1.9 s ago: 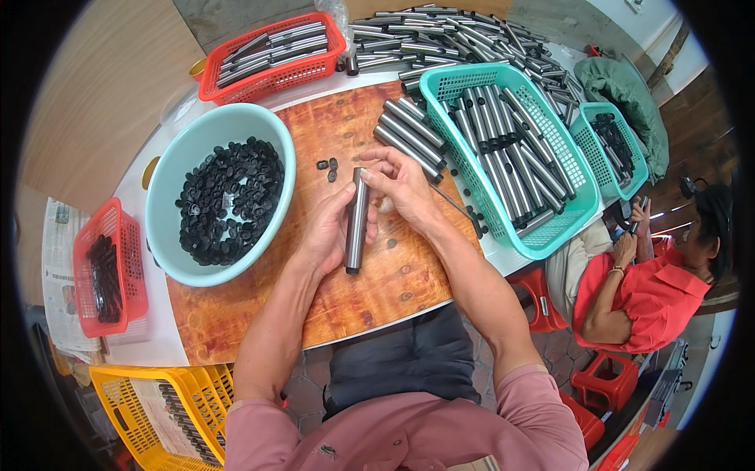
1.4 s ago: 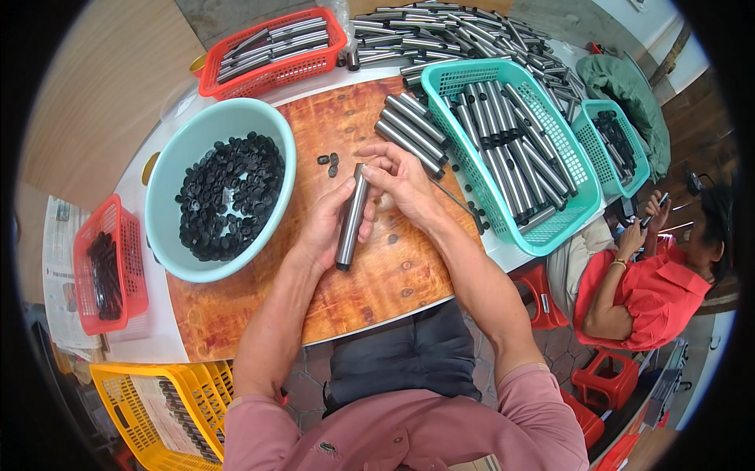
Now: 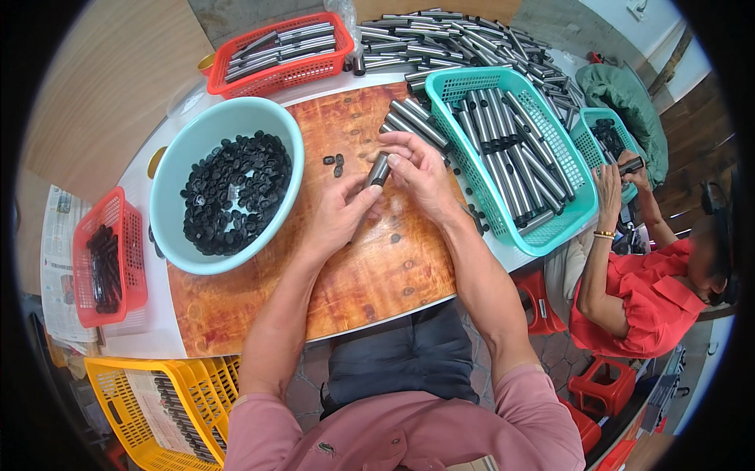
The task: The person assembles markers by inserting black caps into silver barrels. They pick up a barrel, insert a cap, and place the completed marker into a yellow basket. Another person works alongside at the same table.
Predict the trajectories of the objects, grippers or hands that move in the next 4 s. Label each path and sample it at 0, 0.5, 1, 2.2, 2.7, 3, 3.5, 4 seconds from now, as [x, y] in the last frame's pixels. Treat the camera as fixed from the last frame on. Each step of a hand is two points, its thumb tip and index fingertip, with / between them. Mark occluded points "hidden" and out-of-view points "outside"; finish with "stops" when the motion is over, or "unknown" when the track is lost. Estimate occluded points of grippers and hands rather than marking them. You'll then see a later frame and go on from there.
silver marker barrel: [370, 192] [373, 206] [378, 211] [369, 216] [357, 203] [364, 216] [352, 195] [343, 210]
left hand: [378, 189]/[383, 182] [375, 216]/[380, 194] [380, 219]/[383, 197] [381, 219]/[375, 207] [372, 210]/[365, 198] [380, 218]/[374, 208] [361, 197]/[352, 186] [335, 177]/[358, 186]
right hand: [388, 157]/[381, 138] [398, 197]/[391, 184] [402, 207]/[395, 191] [373, 171]/[376, 164] [370, 160]/[369, 159] [371, 169]/[372, 164] [391, 147]/[390, 146] [380, 178]/[382, 178]

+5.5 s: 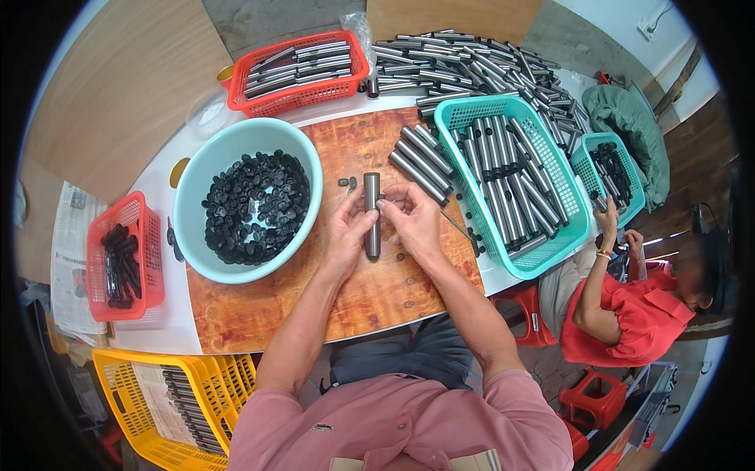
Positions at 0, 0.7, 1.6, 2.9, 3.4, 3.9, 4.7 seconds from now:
silver marker barrel: [372, 215] [380, 233] [374, 244] [389, 223] stops
left hand: [373, 210]/[369, 185] [380, 217]/[394, 213] [384, 218]/[394, 214] [389, 229]/[397, 216] stops
right hand: [380, 203]/[385, 194] [400, 225]/[386, 208] [396, 224]/[388, 206] [401, 223]/[398, 198] [401, 223]/[393, 207] [401, 222]/[394, 217] [399, 226]/[392, 218]

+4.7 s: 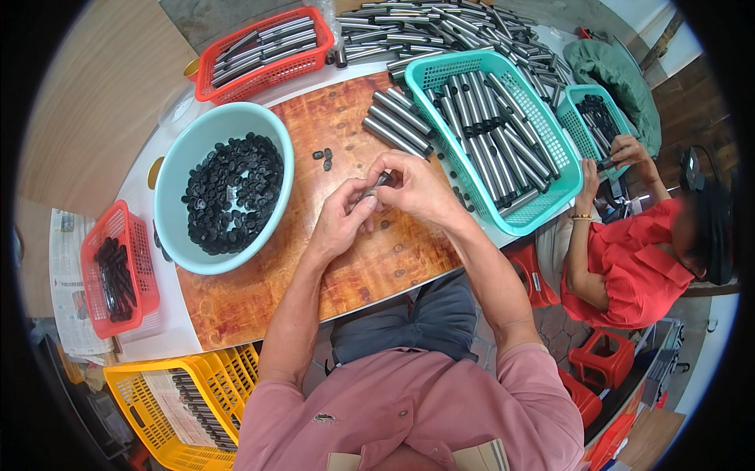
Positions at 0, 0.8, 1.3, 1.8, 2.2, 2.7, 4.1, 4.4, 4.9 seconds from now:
silver marker barrel: [369, 192] [365, 198] [366, 194] [361, 199] [365, 204] [364, 209] [310, 254] [232, 367] [180, 388]
left hand: [373, 199]/[377, 187] [370, 192]/[379, 205] [369, 206]/[369, 193] [359, 212]/[359, 190] [363, 216]/[360, 198] [364, 219]/[359, 203] [335, 255]/[341, 250] [243, 372]/[232, 349] [175, 382]/[166, 381]
right hand: [379, 193]/[371, 186] [371, 178]/[368, 166] [383, 181]/[379, 166] [375, 193]/[365, 177] [382, 201]/[372, 185] [364, 174]/[367, 169] [384, 148]/[381, 149] stops

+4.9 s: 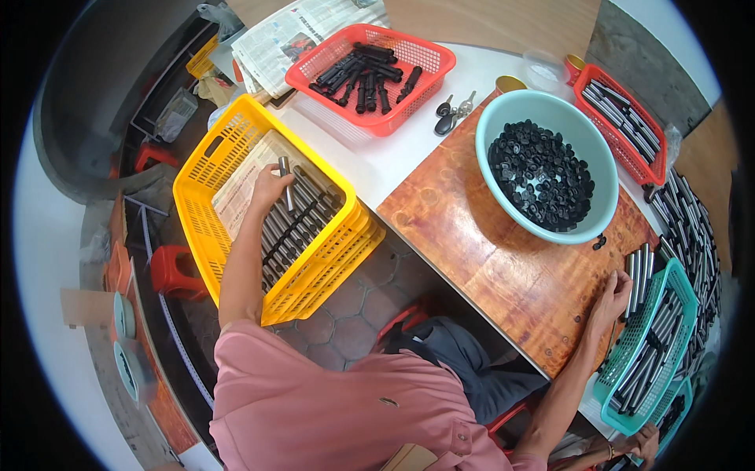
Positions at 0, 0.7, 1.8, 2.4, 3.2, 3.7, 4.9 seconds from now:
silver marker barrel: [287, 184] [293, 160] [310, 175] hidden hidden hidden hidden
left hand: [292, 177]/[283, 166] [306, 152]/[288, 147] [314, 169]/[301, 160] [236, 227]/[236, 221] [247, 223]/[248, 211] [256, 210]/[259, 193] [283, 186]/[287, 168]

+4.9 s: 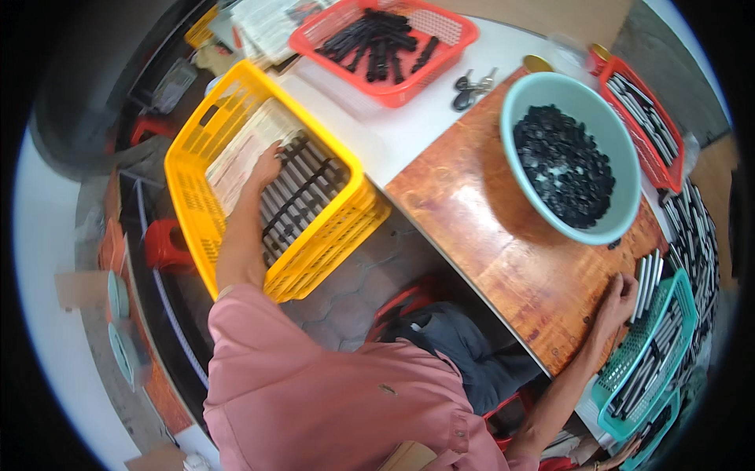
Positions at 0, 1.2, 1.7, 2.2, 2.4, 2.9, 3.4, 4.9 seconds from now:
silver marker barrel: [637, 286] [623, 279] [617, 256] [611, 256] [605, 264] [577, 337] [603, 294] [600, 264]
small black oval cap: hidden [608, 241] [608, 241] [608, 241] [608, 241] [608, 241] hidden [624, 262]
left hand: [275, 160]/[280, 141] [598, 275]/[604, 272] [614, 262]/[620, 253] [611, 257]/[617, 254] [612, 260]/[617, 256] [578, 338]/[590, 338] [611, 293]/[615, 292] [609, 254]/[616, 251]
right hand: [620, 276]/[619, 277] [620, 283]/[627, 284] [613, 273]/[628, 269] [608, 278]/[619, 270] [627, 283]/[628, 276] [613, 250]/[617, 238] [613, 257]/[615, 257] [617, 269]/[627, 263]

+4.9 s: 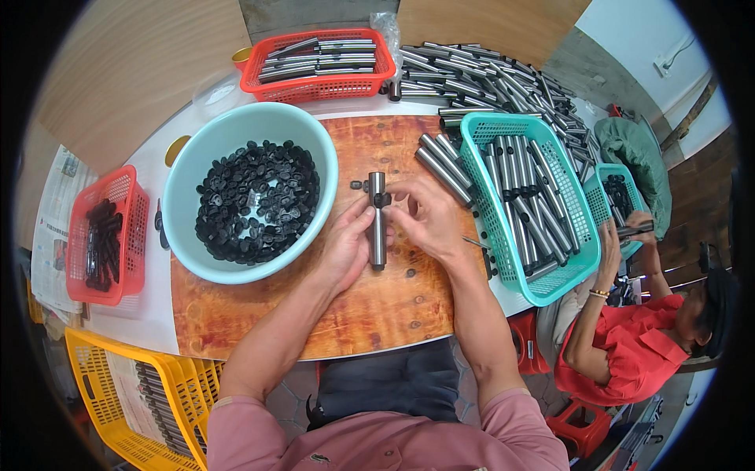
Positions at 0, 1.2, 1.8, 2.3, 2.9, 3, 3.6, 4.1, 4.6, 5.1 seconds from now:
silver marker barrel: [377, 220] [373, 239] [372, 241] [381, 238] [374, 243] [376, 242] [390, 234] [384, 251] [388, 256] [376, 259]
left hand: [371, 207]/[382, 193] [372, 206]/[396, 222] [375, 208]/[393, 226] [389, 215]/[405, 220] [385, 216]/[396, 232] [390, 217]/[400, 231] [390, 247]/[398, 222] [382, 262]/[391, 238] [385, 265]/[389, 245] [387, 267]/[386, 249]
right hand: [390, 210]/[394, 194] [388, 197]/[384, 189] [387, 199]/[386, 193] [401, 194]/[399, 181] [392, 200]/[390, 187] [394, 198]/[392, 186] [413, 225]/[403, 211] [405, 249]/[398, 233] [407, 251]/[400, 237] [384, 205]/[389, 203]

